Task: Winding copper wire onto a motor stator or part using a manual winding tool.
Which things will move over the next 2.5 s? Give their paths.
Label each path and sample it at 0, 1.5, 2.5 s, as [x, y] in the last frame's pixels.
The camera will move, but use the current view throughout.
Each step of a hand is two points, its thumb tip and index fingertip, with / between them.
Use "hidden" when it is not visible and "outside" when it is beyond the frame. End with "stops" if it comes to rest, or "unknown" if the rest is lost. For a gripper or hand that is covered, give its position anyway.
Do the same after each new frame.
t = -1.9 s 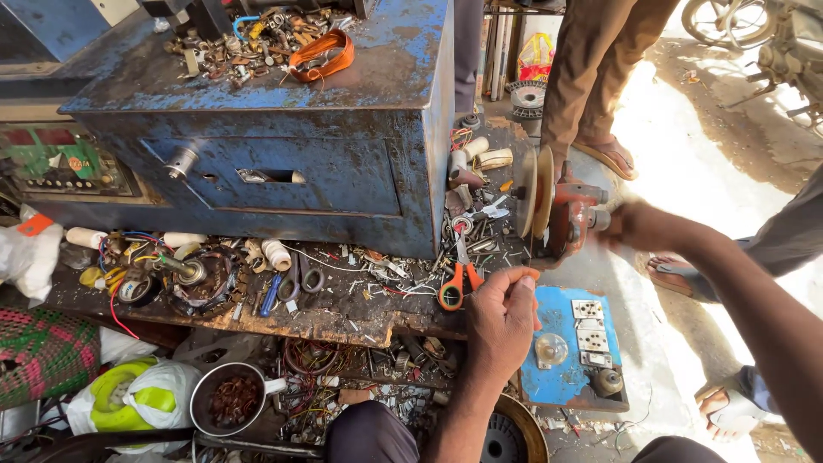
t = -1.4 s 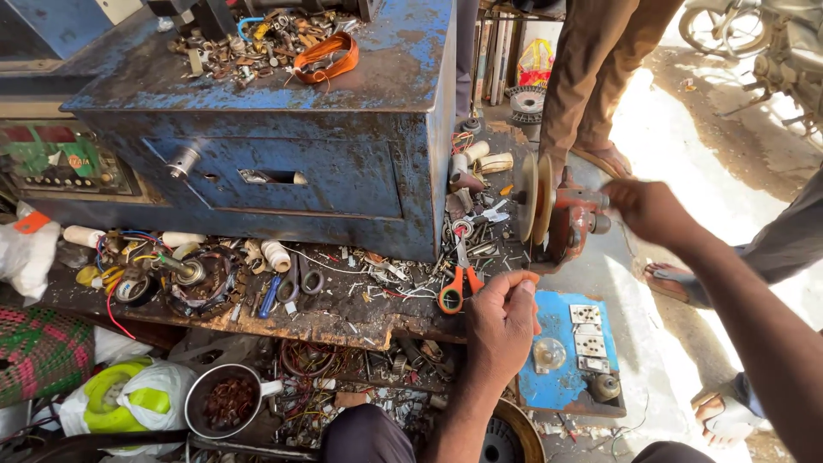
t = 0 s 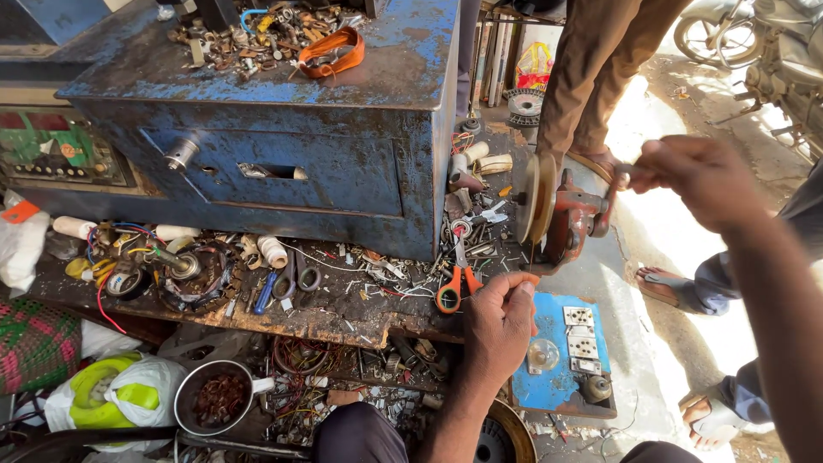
metal crank handle: [615, 190] [598, 182] [598, 182]
double-disc winding spool: [536, 199] [525, 192] [528, 185]
left hand: [528, 285]/[537, 284] [493, 183]/[502, 200] [530, 214]/[519, 154]
right hand: [639, 176]/[625, 186] [705, 216]/[658, 200] [753, 216]/[707, 203]

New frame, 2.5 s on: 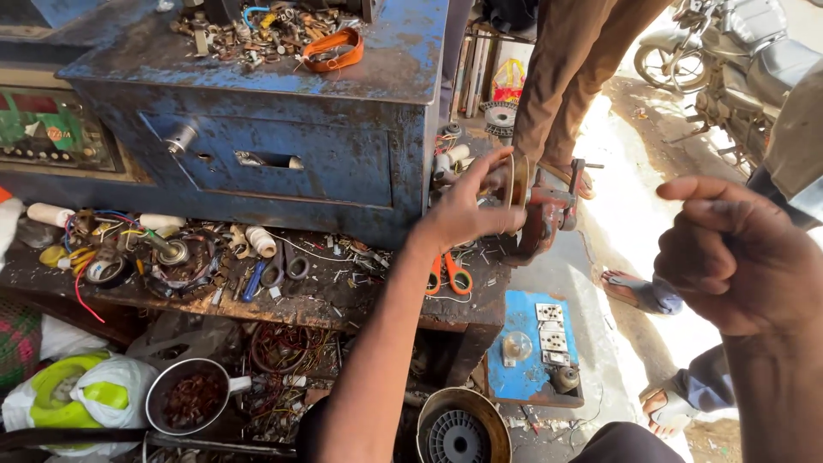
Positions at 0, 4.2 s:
left hand: [518, 211]/[508, 159] [511, 221]/[503, 211]
right hand: [707, 212]/[671, 200] outside/[593, 455]

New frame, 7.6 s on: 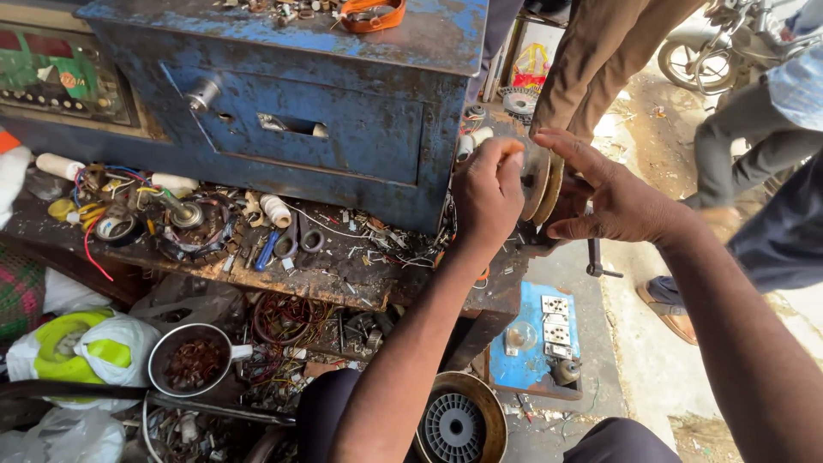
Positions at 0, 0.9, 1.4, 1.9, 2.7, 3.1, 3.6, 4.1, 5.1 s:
double-disc winding spool: [543, 184] [539, 182] [546, 179] [548, 168] [547, 170] [548, 171] [540, 179] [534, 180] [541, 171]
thin copper wire: hidden hidden hidden [552, 191] [557, 160] [550, 184] [547, 203] [535, 153] [547, 175]
left hand: [516, 156]/[517, 150] [486, 258]/[486, 251] [537, 226]/[529, 222] [547, 196]/[532, 208] [546, 193]/[529, 203] [547, 190]/[532, 196] [521, 244]/[520, 251] [511, 165]/[511, 165] [530, 232]/[532, 236]
right hand: [556, 237]/[538, 135] [564, 184]/[539, 132] [574, 154]/[542, 131] [563, 194]/[564, 187] [591, 111]/[587, 124] [576, 169]/[587, 139] [561, 165]/[570, 160] [552, 154]/[554, 145] [553, 139]/[566, 134]

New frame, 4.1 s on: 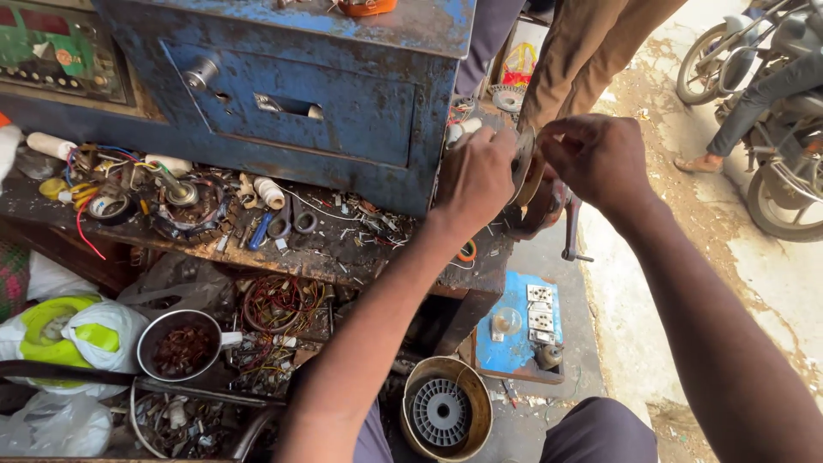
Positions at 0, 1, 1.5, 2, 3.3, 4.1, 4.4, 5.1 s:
double-disc winding spool: [529, 167] [542, 159] [546, 163] [549, 174] [546, 162] [533, 158] stops
thin copper wire: [530, 139] [542, 160] [540, 164] [570, 134] hidden hidden hidden hidden
left hand: [507, 149]/[507, 150] [524, 213]/[525, 217] [511, 211]/[519, 215] [543, 133]/[544, 141] [496, 214]/[498, 224] [505, 147]/[512, 150] [493, 159]/[504, 141] [530, 192]/[521, 163]
right hand: [546, 140]/[548, 131] [548, 126]/[560, 122] [544, 138]/[560, 125] [564, 141]/[561, 135] [526, 190]/[540, 125] [522, 203]/[536, 121] [525, 199]/[534, 122] [520, 209]/[542, 114]

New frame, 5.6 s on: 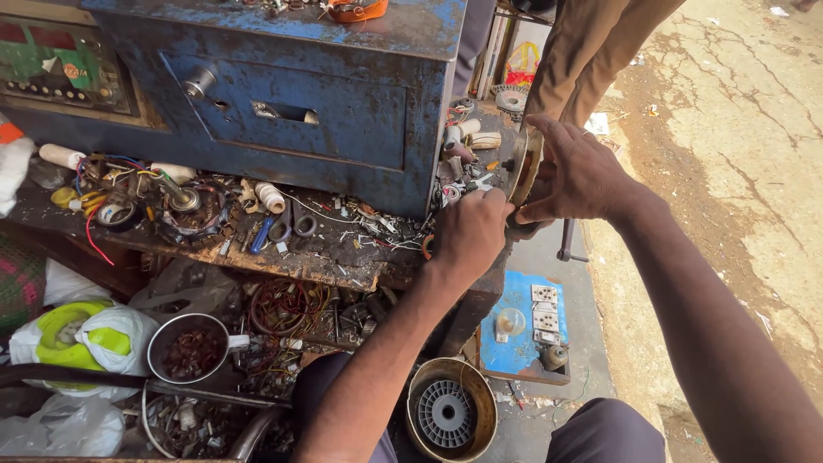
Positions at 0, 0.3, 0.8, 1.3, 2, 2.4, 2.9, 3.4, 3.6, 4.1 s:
double-disc winding spool: [525, 165] [529, 162] [532, 164] [544, 173] [562, 166] stops
thin copper wire: [513, 206] [519, 192] [530, 166] [542, 135] [530, 200] [556, 148] [557, 150] [553, 169] [552, 174] [556, 178]
left hand: [511, 205]/[499, 210] [522, 201]/[507, 181] [511, 206]/[505, 210] [524, 124]/[527, 131] [506, 232]/[505, 238] [536, 171]/[534, 179] [530, 114]/[515, 115] [517, 137]/[526, 130] [511, 151]/[516, 155] [517, 173]/[519, 179]
right hand: [524, 223]/[529, 119] [525, 220]/[529, 117] [525, 218]/[530, 116] [530, 209]/[547, 144] [554, 148]/[558, 145] [576, 125]/[590, 130] [585, 171]/[586, 173] [580, 198]/[576, 191] [581, 202]/[579, 196] [577, 200]/[570, 195]

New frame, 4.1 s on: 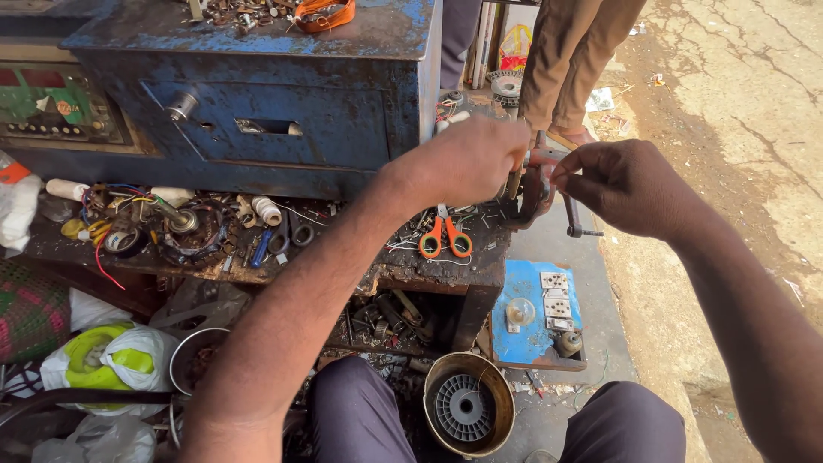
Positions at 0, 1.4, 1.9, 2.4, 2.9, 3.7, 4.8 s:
double-disc winding spool: [516, 174] [489, 161] [485, 167] [488, 168] [478, 165] stops
left hand: [500, 164]/[503, 170] [491, 121]/[505, 104] [514, 131]/[509, 113] [485, 155]/[492, 153] [481, 169]/[483, 172] [495, 138]/[494, 139] [483, 152]/[492, 149]
right hand: [563, 184]/[557, 180] [547, 198]/[520, 145] [548, 198]/[517, 150] [551, 193]/[520, 141] stops

